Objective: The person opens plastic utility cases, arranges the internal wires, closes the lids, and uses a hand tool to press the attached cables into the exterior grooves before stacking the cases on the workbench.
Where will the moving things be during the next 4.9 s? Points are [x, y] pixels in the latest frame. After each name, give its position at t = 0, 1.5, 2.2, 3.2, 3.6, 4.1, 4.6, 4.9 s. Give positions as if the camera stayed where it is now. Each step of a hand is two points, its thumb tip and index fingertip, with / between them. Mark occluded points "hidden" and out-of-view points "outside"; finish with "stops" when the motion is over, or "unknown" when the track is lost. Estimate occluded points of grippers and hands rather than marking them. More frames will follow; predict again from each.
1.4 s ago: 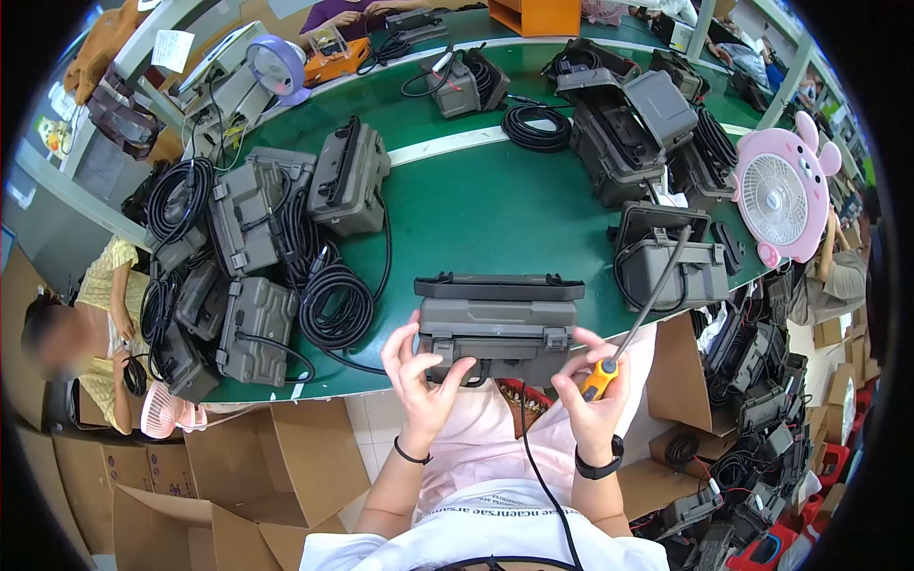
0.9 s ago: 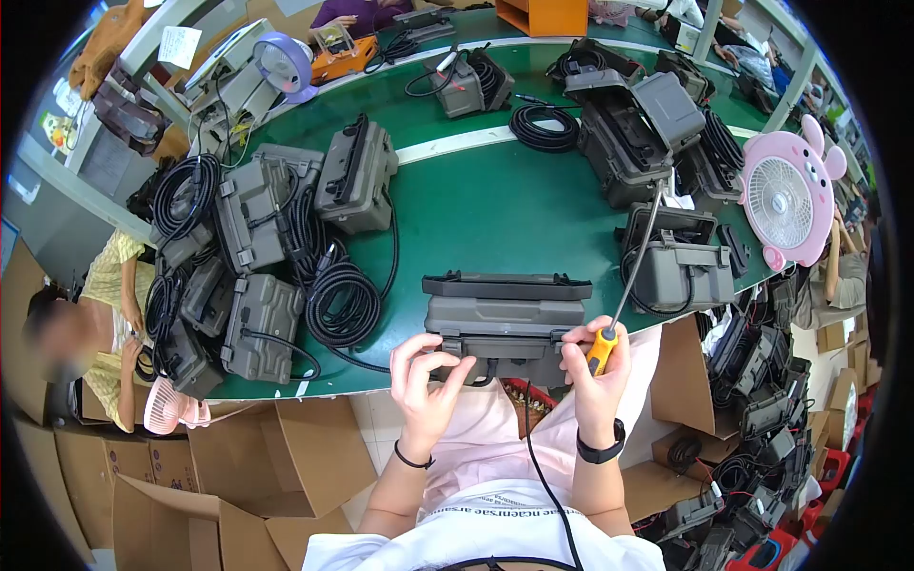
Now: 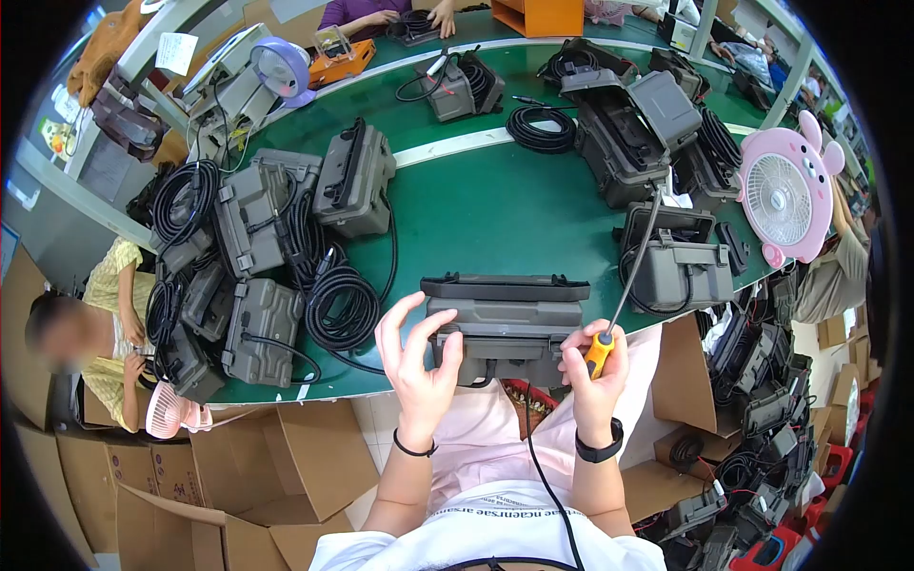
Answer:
yellow-handled screwdriver: [620, 310] [623, 304] [620, 299] [607, 265] [600, 261] [586, 229] [566, 190] [565, 186]
gray plastic utility case: [504, 328] [505, 324] [502, 324] [505, 306] [514, 307] [499, 288] [500, 270] [512, 268]
left hand: [458, 335]/[449, 316] [458, 333]/[433, 317] [401, 352]/[405, 341] [472, 267]/[500, 251] [473, 298]/[486, 273] [457, 322]/[460, 297] [473, 204]/[483, 210] [505, 255]/[500, 204]
right hand: [563, 351]/[587, 331] [560, 351]/[588, 327] [558, 347]/[585, 324] [558, 312]/[579, 287] [562, 313]/[580, 287] [555, 281]/[567, 261] [546, 243]/[550, 229] [543, 242]/[551, 226]

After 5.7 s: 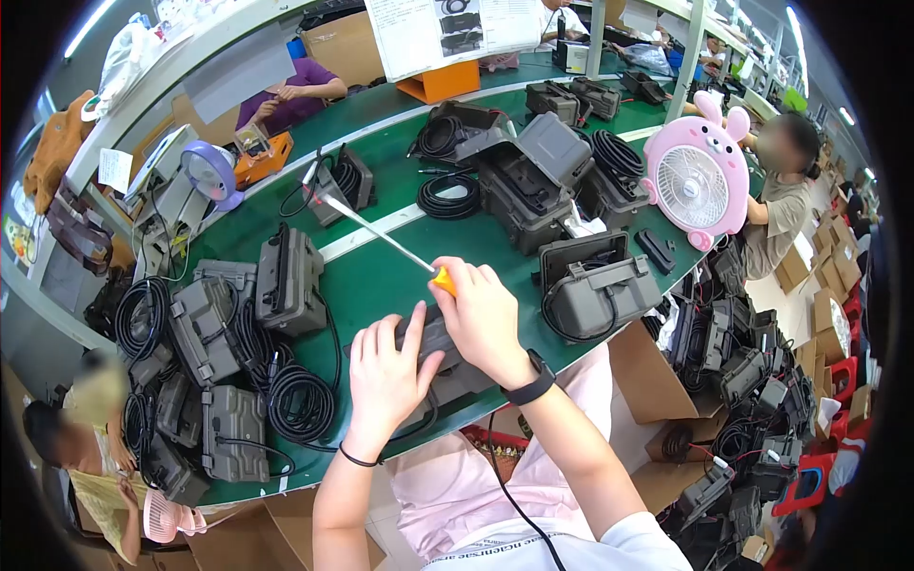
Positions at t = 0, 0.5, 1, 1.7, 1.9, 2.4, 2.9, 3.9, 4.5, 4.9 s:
yellow-handled screwdriver: [407, 254] [436, 251] [507, 383] [508, 405] [501, 404] [484, 399] [477, 411] [470, 422] [465, 423] [475, 428]
gray plastic utility case: [438, 357] [429, 338] [426, 337] [428, 346] [428, 343] stops
left hand: [435, 353]/[421, 307] [410, 315]/[405, 290] [423, 339]/[402, 292] [423, 347]/[413, 294] [428, 342]/[409, 299] [396, 318]/[399, 301] [390, 329]/[389, 308] [376, 342]/[382, 317] [389, 338]/[386, 315] [406, 342]/[389, 316]
right hand: [436, 288]/[441, 267] [455, 289]/[461, 268] [532, 410]/[537, 384] [545, 434]/[549, 423] [537, 435]/[540, 425] [520, 433]/[519, 420] [501, 447]/[507, 421] [513, 459]/[500, 438] [500, 461]/[493, 438] [506, 464]/[492, 438]

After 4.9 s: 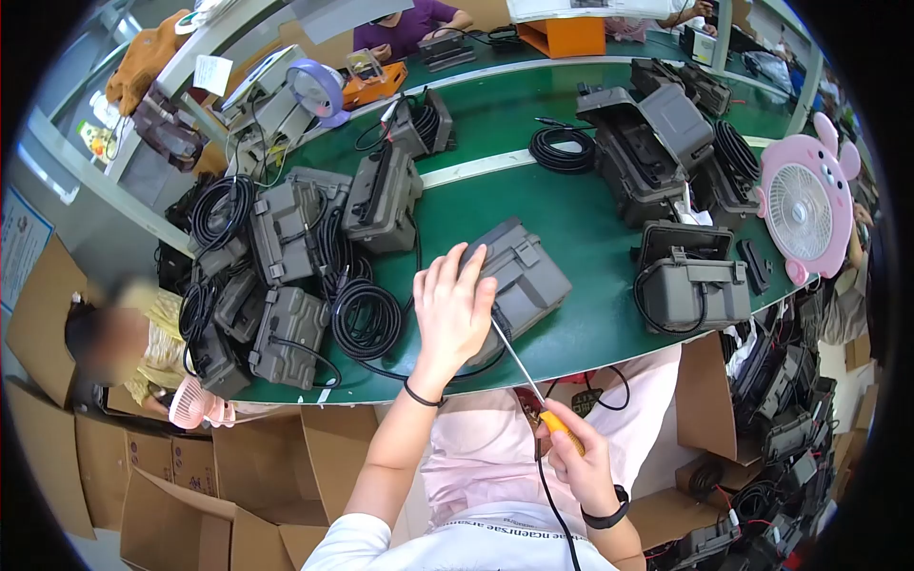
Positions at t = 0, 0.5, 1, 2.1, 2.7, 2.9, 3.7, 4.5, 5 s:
yellow-handled screwdriver: [534, 390] [614, 357] [587, 303] [400, 304] [450, 323] [506, 298] [555, 305] [585, 298] [624, 361]
gray plastic utility case: [511, 283] [485, 293] [485, 293] [367, 298] [376, 305] stops
coiled black cable: [367, 318] [367, 318] [358, 354] [398, 364] [255, 311] [265, 311] stops
gray plastic utility case: [418, 126] [418, 126] [418, 126] [418, 126] [418, 126] [418, 126] [391, 143] [446, 108] [509, 245]
coiled black cable: [427, 118] [427, 118] [427, 118] [427, 118] [427, 118] [427, 118] [385, 134] [431, 72] [493, 235]
left hand: [491, 279]/[479, 250] [360, 305]/[323, 287] [313, 348]/[311, 321] [359, 364]/[346, 339] [237, 321]/[213, 313] [290, 241]/[278, 211] [377, 139]/[387, 131] [437, 82]/[426, 89] [514, 299]/[495, 292]
right hand: [552, 437]/[547, 405] [592, 399]/[590, 381] [552, 342]/[575, 305] [417, 376]/[415, 339] [426, 364]/[438, 360] [482, 336]/[493, 334] [549, 330]/[558, 325] [564, 326]/[571, 325] [576, 398]/[582, 378]

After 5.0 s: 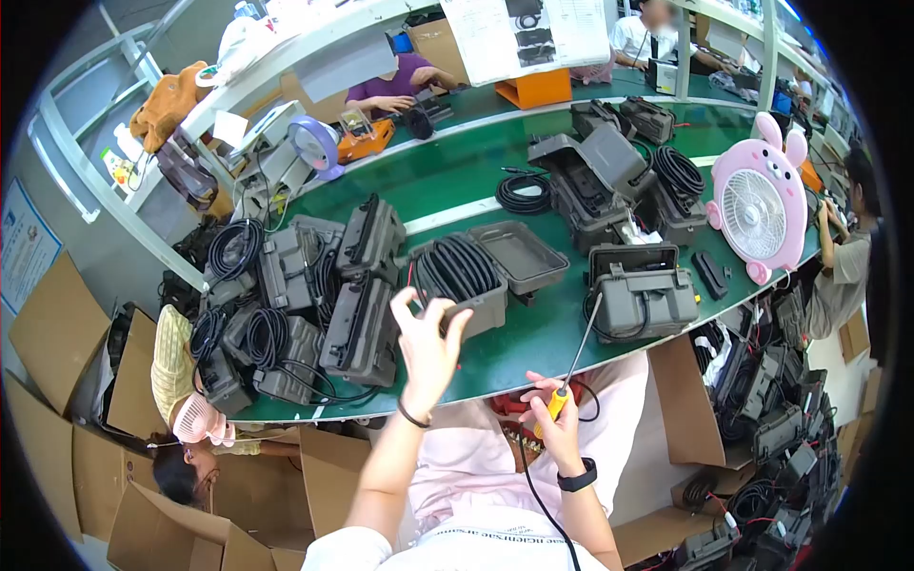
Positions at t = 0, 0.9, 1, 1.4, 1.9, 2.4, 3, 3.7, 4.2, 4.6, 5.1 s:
yellow-handled screwdriver: [574, 365] [609, 345] [614, 343] [612, 343] [613, 337] [615, 323] [610, 312] [609, 300] [618, 325] [622, 333] [621, 334]
gray plastic utility case: [476, 278] [517, 327] [524, 335] [525, 345] [525, 342] [523, 330] [521, 330] [519, 322] [522, 333] stops
coiled black cable: [456, 268] [512, 349] [513, 371] [400, 327] [430, 292] stops
red wire with white sleeve: [356, 174] [356, 174] [356, 174] [356, 174] [356, 174] [356, 174] [515, 404] [511, 401] [500, 401] [480, 355] [515, 378]
left hand: [467, 313]/[451, 308] [508, 385]/[510, 337] [505, 404]/[510, 367] [394, 357]/[367, 364] [445, 392]/[452, 348] [457, 349]/[471, 315] [486, 406]/[502, 394] [486, 393]/[504, 383] [473, 387]/[475, 376] [462, 356]/[452, 354] [514, 387]/[511, 332]
right hand: [533, 400]/[537, 382] [568, 372]/[579, 374] [567, 374]/[585, 377] [571, 372]/[586, 375] [572, 364]/[587, 369] [572, 352]/[589, 357] [570, 346]/[585, 350] [568, 337]/[583, 340] [570, 354]/[587, 358] [568, 362]/[586, 366] [568, 363]/[586, 367]

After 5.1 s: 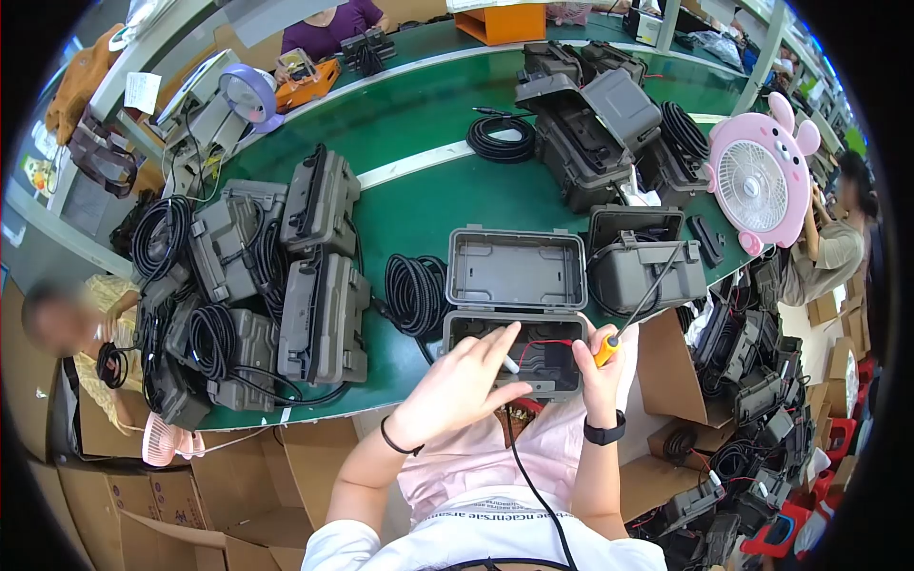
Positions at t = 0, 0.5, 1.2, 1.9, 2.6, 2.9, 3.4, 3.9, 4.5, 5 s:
yellow-handled screwdriver: [633, 314] [631, 312] [627, 304] [625, 301] [626, 307] [621, 300] [616, 277] [659, 340] [631, 334] [581, 333]
gray plastic utility case: [516, 314] [514, 314] [515, 310] [515, 310] [513, 313] [512, 314] [502, 336] [502, 338] [510, 318] [527, 315]
red wire with white sleeve: [511, 363] [512, 361] [512, 359] [510, 355] [494, 362] [488, 365] [474, 385] [478, 371] hidden hidden
left hand: [521, 385]/[514, 320] [499, 372]/[506, 332] [506, 340]/[481, 293] [492, 329]/[478, 294] [479, 390]/[486, 355] [480, 396]/[482, 370] [461, 415]/[467, 396] [471, 400]/[465, 367] [482, 359]/[406, 326] [452, 336]/[431, 300]
right hand: [573, 346]/[593, 350] [573, 346]/[592, 350] [573, 337]/[592, 341] [571, 335]/[591, 339] [572, 338]/[593, 341] [571, 339]/[593, 340] [569, 313]/[590, 320] [576, 338]/[600, 351] [563, 371]/[591, 351] [570, 370]/[598, 351]

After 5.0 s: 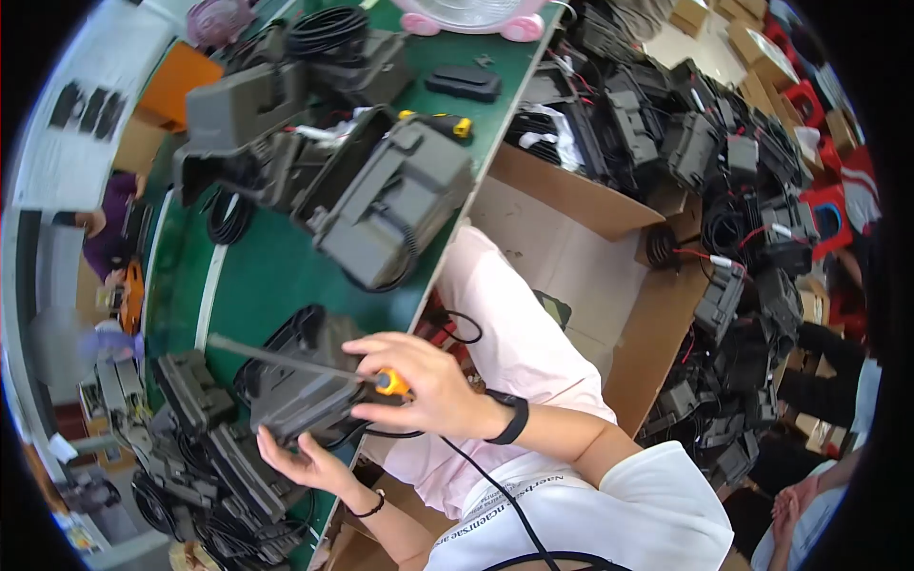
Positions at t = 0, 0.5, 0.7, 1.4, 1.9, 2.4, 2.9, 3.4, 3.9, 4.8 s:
yellow-handled screwdriver: [336, 373] [347, 419] [355, 437] [343, 428] [336, 434] [321, 381] [322, 288] [285, 276] [283, 271] [300, 282]
gray plastic utility case: [306, 383] [325, 375] [329, 374] [334, 375] [334, 375] [327, 368] [288, 365] [280, 367] stops
left hand: [294, 432]/[255, 426] [285, 438]/[262, 438] [285, 442]/[262, 438] [286, 439]/[262, 438] [285, 448]/[270, 433] [294, 438]/[271, 444] [282, 402]/[259, 400] [292, 391]/[239, 388] [297, 394]/[248, 411] [284, 402]/[236, 397]
right hand: [362, 408]/[369, 370] [401, 411]/[393, 391] [406, 419]/[395, 402] [398, 426]/[398, 405] [379, 430]/[377, 409] [351, 417]/[355, 383] [313, 375]/[326, 340] [298, 335]/[307, 312] [298, 325]/[310, 306] [317, 353]/[320, 325]

